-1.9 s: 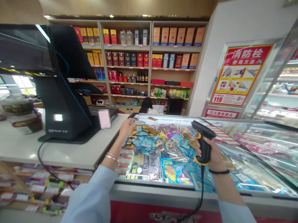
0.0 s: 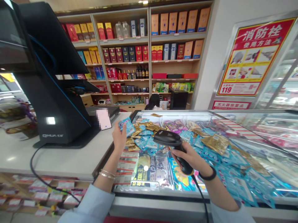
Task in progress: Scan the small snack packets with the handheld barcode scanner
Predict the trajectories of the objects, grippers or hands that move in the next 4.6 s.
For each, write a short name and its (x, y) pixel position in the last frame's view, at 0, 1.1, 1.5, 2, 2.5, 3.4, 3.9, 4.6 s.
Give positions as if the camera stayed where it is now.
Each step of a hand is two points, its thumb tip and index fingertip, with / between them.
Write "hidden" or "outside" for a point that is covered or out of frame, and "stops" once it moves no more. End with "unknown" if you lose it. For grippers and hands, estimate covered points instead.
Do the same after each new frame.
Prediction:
black and yellow barcode scanner: (173, 147) (174, 146) (179, 143) (263, 146) outside (275, 149) (196, 141) (188, 144)
small blue snack packet: (127, 127) (128, 127) (136, 131) (199, 128) hidden hidden hidden hidden
left hand: (124, 124)/(122, 123) (125, 125)/(123, 123) (135, 128)/(134, 127) (202, 127)/(195, 121) (236, 145)/(232, 145) (180, 120)/(181, 121) (151, 135)/(151, 137) (156, 139)/(152, 139)
right hand: (171, 150)/(172, 152) (171, 149)/(172, 153) (176, 143)/(176, 147) (257, 141)/(249, 145) outside/(292, 168) (273, 145)/(258, 143) (193, 138)/(189, 140) (186, 141)/(183, 144)

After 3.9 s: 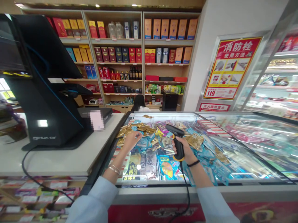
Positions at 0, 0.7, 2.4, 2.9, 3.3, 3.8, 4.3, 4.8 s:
black and yellow barcode scanner: (177, 139) (171, 142) (161, 145) (188, 142) (231, 154) (245, 162) (250, 161) (198, 143)
small blue snack packet: hidden (143, 141) (134, 127) (147, 129) (187, 132) (191, 138) stops
left hand: (142, 135)/(141, 137) (146, 139)/(142, 139) (133, 127)/(132, 127) (148, 124)/(145, 125) (187, 129)/(180, 126) (188, 141)/(187, 135) (182, 132)/(183, 130) (133, 127)/(134, 125)
right hand: (175, 137)/(172, 138) (169, 139)/(168, 142) (159, 147)/(160, 150) (186, 142)/(184, 143) (231, 150)/(223, 151) (244, 158)/(235, 158) (250, 157)/(239, 156) (198, 141)/(191, 140)

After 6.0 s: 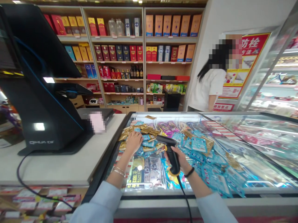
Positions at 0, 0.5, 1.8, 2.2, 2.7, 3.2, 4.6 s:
black and yellow barcode scanner: (170, 151) (171, 151) (175, 143) (172, 146) (173, 148) (180, 145) (248, 159)
small blue snack packet: (145, 138) (144, 137) (132, 129) (133, 127) (135, 127) (136, 129) (216, 146)
left hand: (142, 138)/(143, 139) (143, 140)/(142, 133) (131, 126)/(130, 126) (131, 125)/(130, 126) (131, 125)/(130, 125) (137, 127)/(136, 127) (187, 145)/(184, 134)
right hand: (171, 147)/(165, 151) (172, 147)/(165, 151) (172, 143)/(173, 151) (170, 146)/(170, 150) (171, 148)/(170, 152) (180, 143)/(175, 146) (251, 157)/(239, 155)

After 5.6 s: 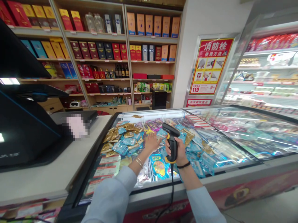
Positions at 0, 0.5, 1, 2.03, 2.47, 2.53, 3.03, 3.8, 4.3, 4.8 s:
black and yellow barcode scanner: (172, 139) (184, 140) (189, 137) (157, 140) (158, 140) (158, 140) (158, 141) (158, 145) (162, 141) (165, 141)
pile of blue and gold snack packets: (194, 152) (201, 151) (200, 152) stops
left hand: (158, 137)/(154, 132) (176, 141)/(175, 132) unknown
right hand: (174, 137)/(168, 138) (187, 138)/(180, 139) (192, 136)/(184, 135) (159, 137)/(154, 139) (159, 137)/(154, 138) (159, 137)/(154, 139) (159, 138)/(154, 141) (159, 142)/(153, 146) (165, 138)/(159, 142) (164, 137)/(161, 142)

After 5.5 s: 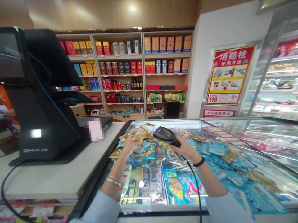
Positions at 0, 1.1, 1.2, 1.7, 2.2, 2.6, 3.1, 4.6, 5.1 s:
black and yellow barcode scanner: (168, 138) (172, 137) (182, 134) (264, 150) (273, 165) (269, 163) (229, 139) (171, 149) (174, 147)
small gold snack packet: (140, 134) (150, 137) (151, 138) (199, 151) (217, 164) (218, 164) (210, 166) stops
right hand: (166, 147)/(168, 145) (170, 142)/(174, 145) (181, 139)/(183, 142) (259, 147)/(253, 149) (269, 160)/(262, 162) (265, 157)/(257, 158) (228, 136)/(217, 135) (170, 144)/(165, 147) (175, 143)/(169, 148)

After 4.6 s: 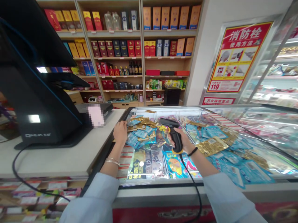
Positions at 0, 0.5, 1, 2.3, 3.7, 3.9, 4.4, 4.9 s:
black and yellow barcode scanner: (173, 133) (177, 131) (174, 134) (171, 134) (171, 135) (172, 135) (228, 127) (274, 143)
small gold snack packet: hidden (128, 120) (132, 122) (141, 123) (142, 124) (144, 124) (170, 123) (193, 141)
left hand: (125, 123)/(126, 124) (124, 122)/(123, 121) (134, 126)/(131, 126) (141, 127)/(139, 120) (142, 128)/(140, 121) (142, 128)/(140, 122) (169, 126)/(166, 119) (195, 145)/(192, 136)
right hand: (173, 128)/(168, 131) (178, 127)/(172, 132) (175, 131)/(169, 134) (170, 135)/(169, 139) (170, 135)/(171, 140) (172, 133)/(170, 137) (230, 124)/(217, 125) (277, 141)/(260, 138)

